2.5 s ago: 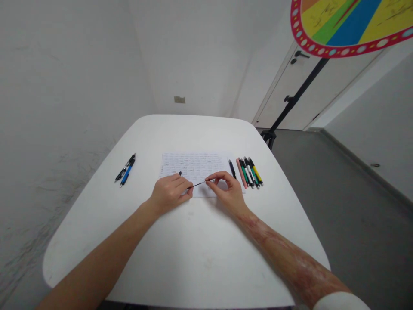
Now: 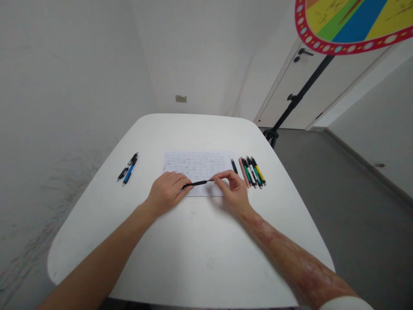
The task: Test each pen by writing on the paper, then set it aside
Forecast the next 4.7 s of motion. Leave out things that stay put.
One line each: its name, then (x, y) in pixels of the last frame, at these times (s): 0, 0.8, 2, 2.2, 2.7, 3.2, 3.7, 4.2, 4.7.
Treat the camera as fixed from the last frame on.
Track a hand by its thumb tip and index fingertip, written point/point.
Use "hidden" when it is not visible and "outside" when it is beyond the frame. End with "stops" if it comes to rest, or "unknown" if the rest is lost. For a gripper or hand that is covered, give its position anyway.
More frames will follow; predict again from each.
right hand: (216, 178)/(216, 180) (212, 182)/(211, 183) (217, 179)/(216, 181) (216, 179)/(215, 179) (212, 183)/(210, 182) (213, 181)/(215, 191) (212, 184)/(215, 193) (210, 184)/(217, 195) (211, 185)/(218, 195)

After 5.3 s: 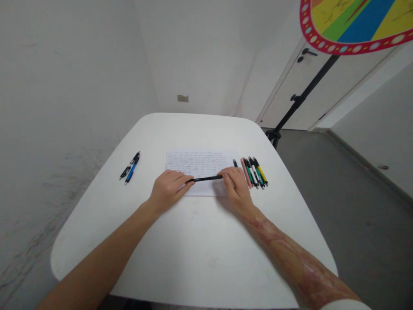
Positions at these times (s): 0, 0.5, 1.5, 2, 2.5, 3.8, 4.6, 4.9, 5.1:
black click pen: (206, 178) (223, 168) (241, 161) (242, 161) (239, 173) (240, 180) stops
left hand: (194, 183)/(193, 180) (190, 179)/(190, 175) (195, 195)/(197, 179) stops
right hand: (224, 175)/(218, 180) (221, 173)/(217, 165) (253, 145)/(247, 165) (253, 144)/(246, 164) (239, 159)/(228, 170) (225, 176)/(232, 184) (228, 175)/(234, 182) stops

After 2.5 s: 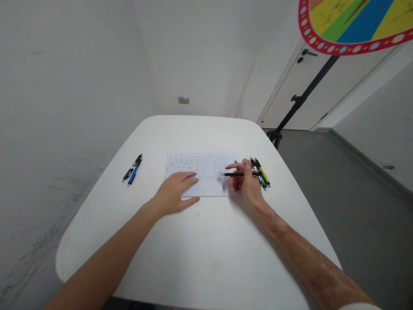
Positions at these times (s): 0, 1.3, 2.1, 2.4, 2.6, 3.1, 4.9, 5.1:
black click pen: (241, 174) (242, 181) (243, 181) (243, 181) (243, 181) (244, 180) (235, 169) (234, 169)
right hand: (241, 160)/(230, 171) (227, 177)/(234, 185) (230, 176)/(236, 183) (231, 177)/(237, 184) (231, 177)/(237, 184) (230, 176)/(238, 183) (227, 180)/(231, 159) (229, 180)/(231, 160)

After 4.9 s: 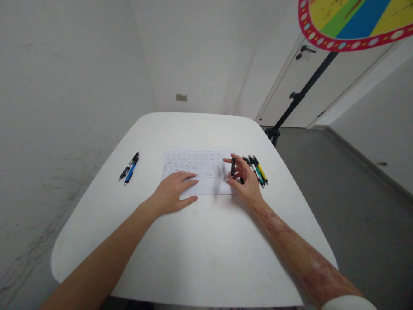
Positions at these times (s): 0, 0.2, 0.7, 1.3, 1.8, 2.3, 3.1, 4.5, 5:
black click pen: (233, 167) (232, 167) (251, 156) (239, 175) stops
blue click pen: (130, 172) (130, 172) (130, 172) (130, 172) (130, 172) (134, 167) (199, 184) stops
right hand: (225, 178)/(230, 157) (227, 178)/(229, 158) (251, 161)/(243, 153) (240, 166)/(237, 162) (211, 189)/(206, 187) (212, 188)/(207, 186) (215, 180)/(215, 186) (213, 184)/(213, 189) (212, 185)/(212, 189)

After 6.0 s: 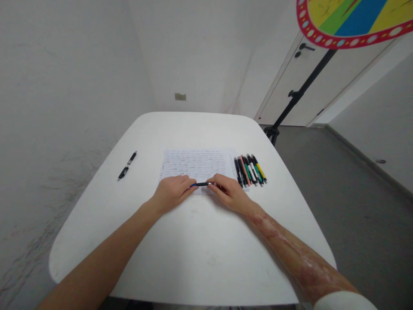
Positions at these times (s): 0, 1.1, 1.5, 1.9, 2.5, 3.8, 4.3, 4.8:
blue click pen: (196, 184) (196, 184) (196, 184) (195, 184) (192, 179) (194, 182) (176, 181) (179, 185)
thin ink refill: hidden hidden hidden hidden (205, 176) (208, 180) (213, 171) (207, 178)
small metal pen tip: (209, 183) (210, 182) (212, 181) (213, 179) (214, 177) hidden (214, 180) (214, 180)
left hand: (196, 187)/(193, 186) (196, 187)/(194, 185) (196, 188)/(195, 185) (196, 187)/(195, 184) (192, 182)/(191, 179) (194, 185)/(193, 183) (180, 176)/(176, 180) (187, 180)/(182, 183)
right hand: (209, 186)/(206, 187) (211, 185)/(204, 182) (213, 185)/(209, 187) (212, 185)/(203, 182) (216, 178)/(215, 177) (214, 180)/(213, 182) (227, 169)/(227, 172) (220, 173)/(221, 177)

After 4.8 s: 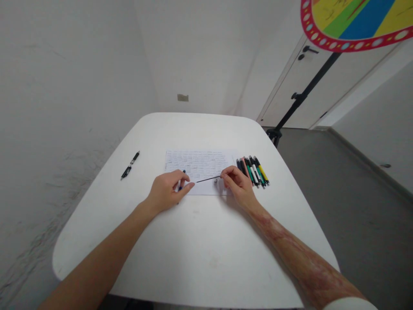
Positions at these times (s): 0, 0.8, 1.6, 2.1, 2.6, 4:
thin ink refill: (209, 178) (208, 178) (195, 179) (195, 180) (195, 180) (199, 168)
small pen spring: hidden hidden (206, 183) (209, 181) (209, 181) (215, 167)
left hand: (189, 180)/(184, 183) (193, 183)/(192, 184) (196, 190)/(189, 193) (177, 173)/(176, 173) (178, 174)/(178, 173) (196, 172)/(194, 172)
right hand: (222, 174)/(223, 178) (221, 173)/(221, 175) (210, 186)/(212, 186) (224, 177)/(220, 176) (221, 179)/(218, 178) (216, 167)/(216, 166)

